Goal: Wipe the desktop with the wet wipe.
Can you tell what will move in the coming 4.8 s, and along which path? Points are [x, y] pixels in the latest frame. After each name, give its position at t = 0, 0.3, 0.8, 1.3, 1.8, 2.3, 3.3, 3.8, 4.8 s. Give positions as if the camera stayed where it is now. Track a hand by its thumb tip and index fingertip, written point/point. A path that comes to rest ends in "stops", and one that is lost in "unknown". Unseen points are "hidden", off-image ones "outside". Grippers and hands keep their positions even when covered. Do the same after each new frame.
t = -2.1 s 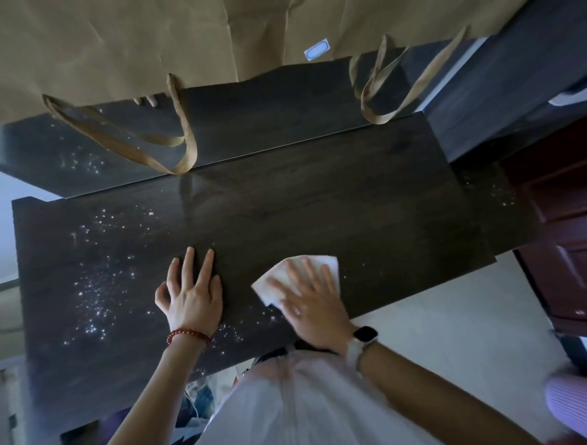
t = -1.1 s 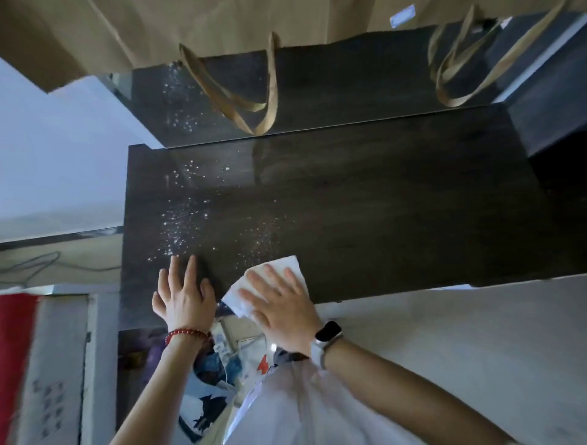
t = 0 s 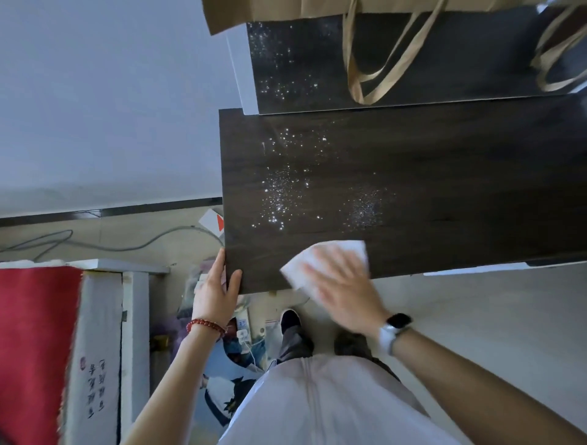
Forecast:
white wet wipe: [327, 263] [367, 207] [335, 252] [249, 245] [263, 267] [286, 235] [305, 184] [289, 254] [330, 231]
left hand: [237, 270]/[222, 244] [236, 268]/[220, 242] [230, 268]/[221, 244] [212, 266]/[220, 266] [282, 281]/[283, 257] [301, 247]/[305, 222] [327, 193]/[324, 169] [315, 261]/[301, 234] [350, 247]/[350, 218]
right hand: [318, 280]/[307, 262] [340, 209]/[349, 193] [312, 259]/[314, 244] [239, 260]/[226, 241] [334, 251]/[333, 225] [352, 250]/[349, 227] [420, 228]/[417, 204] [415, 226]/[415, 201] [397, 211]/[392, 188]

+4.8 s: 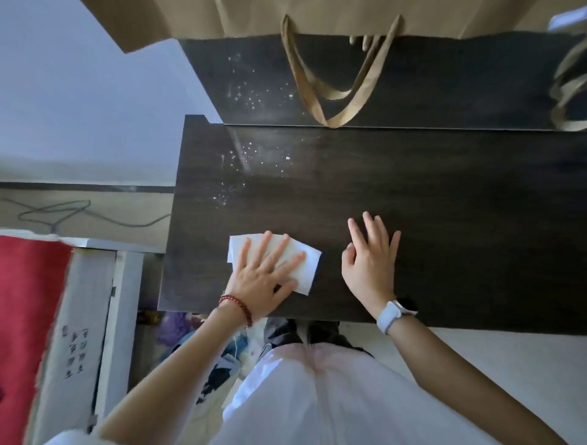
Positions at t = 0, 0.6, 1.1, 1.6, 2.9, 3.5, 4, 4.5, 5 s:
white wet wipe: [273, 261] [286, 187] [284, 159] [257, 155] [303, 163] [207, 202] [218, 281] [370, 373] outside
left hand: [291, 280]/[299, 249] [305, 205]/[315, 177] [299, 173]/[308, 147] [282, 164]/[267, 134] [324, 177]/[324, 152] [228, 207]/[221, 181] [245, 289]/[240, 260] [367, 358]/[372, 356] outside
right hand: [353, 248]/[352, 223] [320, 229]/[321, 209] [318, 226]/[320, 207] [320, 228]/[321, 207] [380, 238]/[372, 222] [369, 249]/[369, 230] [346, 303]/[340, 284] [413, 391]/[413, 365] outside

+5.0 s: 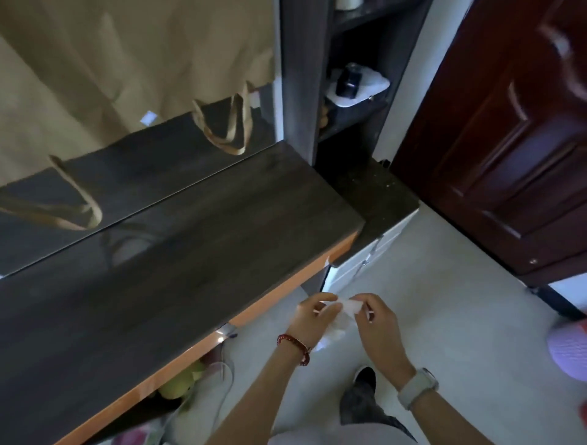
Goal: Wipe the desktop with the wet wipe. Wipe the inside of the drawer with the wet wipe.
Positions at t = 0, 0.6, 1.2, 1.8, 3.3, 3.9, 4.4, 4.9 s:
white wet wipe: [338, 317] [415, 217] [384, 202] [401, 183] [381, 213] [380, 186] [374, 190] [362, 198]
left hand: [337, 303]/[340, 305] [386, 212]/[391, 218] [374, 213]/[359, 208] [379, 185]/[382, 190] [374, 231]/[354, 240] [376, 226]/[352, 235] [374, 228]/[355, 239] [371, 227]/[355, 241]
right hand: [354, 305]/[349, 301] [445, 208]/[442, 215] [393, 199]/[391, 199] [407, 172]/[406, 168] [394, 227]/[376, 224] [384, 197]/[369, 191] [384, 200]/[367, 198] [374, 204]/[356, 207]

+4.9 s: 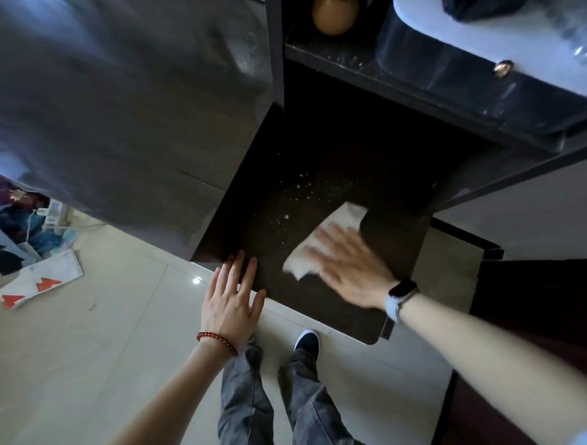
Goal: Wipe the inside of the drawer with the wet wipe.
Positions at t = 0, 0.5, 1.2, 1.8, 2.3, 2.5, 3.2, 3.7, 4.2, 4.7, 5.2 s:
white wet wipe: [325, 240] [344, 176] [295, 170] [270, 225] [289, 278] [233, 266] [388, 270] [373, 235] [400, 148] [334, 142] [377, 284]
left hand: [264, 279]/[247, 265] [260, 280]/[248, 267] [241, 294]/[241, 275] [213, 304]/[206, 275] [220, 298]/[206, 262] [194, 317]/[181, 286] [282, 303]/[280, 274] [309, 264]/[297, 221] stops
right hand: [322, 267]/[305, 240] [327, 199]/[327, 173] [269, 197]/[273, 169] [250, 259]/[244, 232] [283, 316]/[274, 286] [231, 305]/[228, 286] [364, 287]/[380, 264] [351, 251]/[356, 223] [365, 149]/[396, 137] [317, 160]/[317, 134] [361, 308]/[371, 279]

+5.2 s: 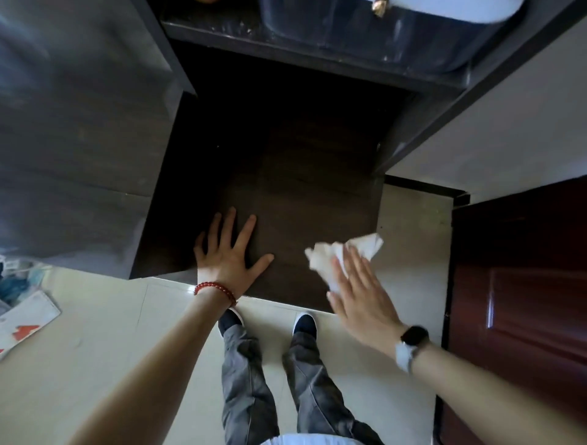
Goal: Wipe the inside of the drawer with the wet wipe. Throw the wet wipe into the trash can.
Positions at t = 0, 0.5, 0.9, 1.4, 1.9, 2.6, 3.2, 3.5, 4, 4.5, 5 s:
white wet wipe: [342, 256] [357, 245] [321, 287] [301, 280] [249, 285] [167, 429] outside outside outside outside hidden
left hand: [271, 254]/[251, 215] [270, 255]/[250, 215] [225, 283]/[222, 259] [167, 306]/[156, 266] [155, 310]/[157, 269] [186, 342]/[208, 360] outside outside outside outside unknown
right hand: [330, 283]/[336, 252] [338, 265]/[349, 241] [292, 305]/[306, 276] [288, 288]/[300, 261] [267, 317]/[248, 271] [223, 395]/[210, 380] outside outside outside outside unknown

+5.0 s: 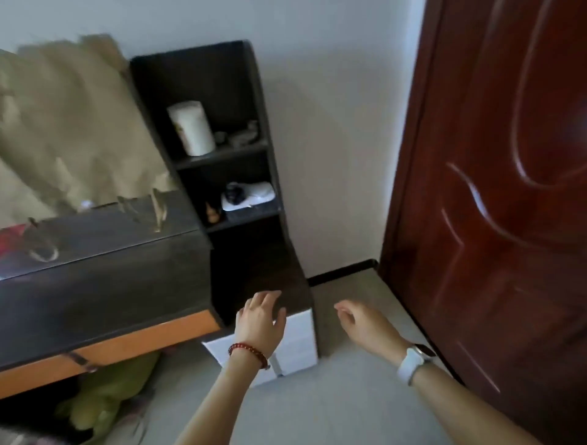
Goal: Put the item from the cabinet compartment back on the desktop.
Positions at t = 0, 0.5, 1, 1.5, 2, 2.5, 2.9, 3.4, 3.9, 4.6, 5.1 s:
dark perfume bottle with round cap: [235, 194] [235, 194] [235, 194] [237, 193] [203, 252] [185, 272] [182, 273] [105, 286] outside outside outside
small clear plastic case: [260, 191] [260, 191] [260, 191] [254, 190] [260, 270] [249, 282] [240, 268] [210, 257] hidden hidden hidden
left hand: [282, 303]/[278, 284] [183, 259]/[180, 246] [228, 200]/[219, 188] [242, 197]/[228, 190] [211, 254]/[196, 244] [194, 272]/[177, 265] [191, 273]/[173, 265] [116, 283]/[96, 280] outside outside outside
right hand: [340, 309]/[333, 303] [236, 247]/[234, 245] [252, 194]/[252, 186] [254, 199]/[258, 192] [264, 286]/[266, 272] [268, 285]/[256, 277] [248, 282]/[244, 273] [153, 273]/[152, 272] [15, 307]/[17, 297] [23, 324]/[24, 302] [19, 328]/[18, 303]

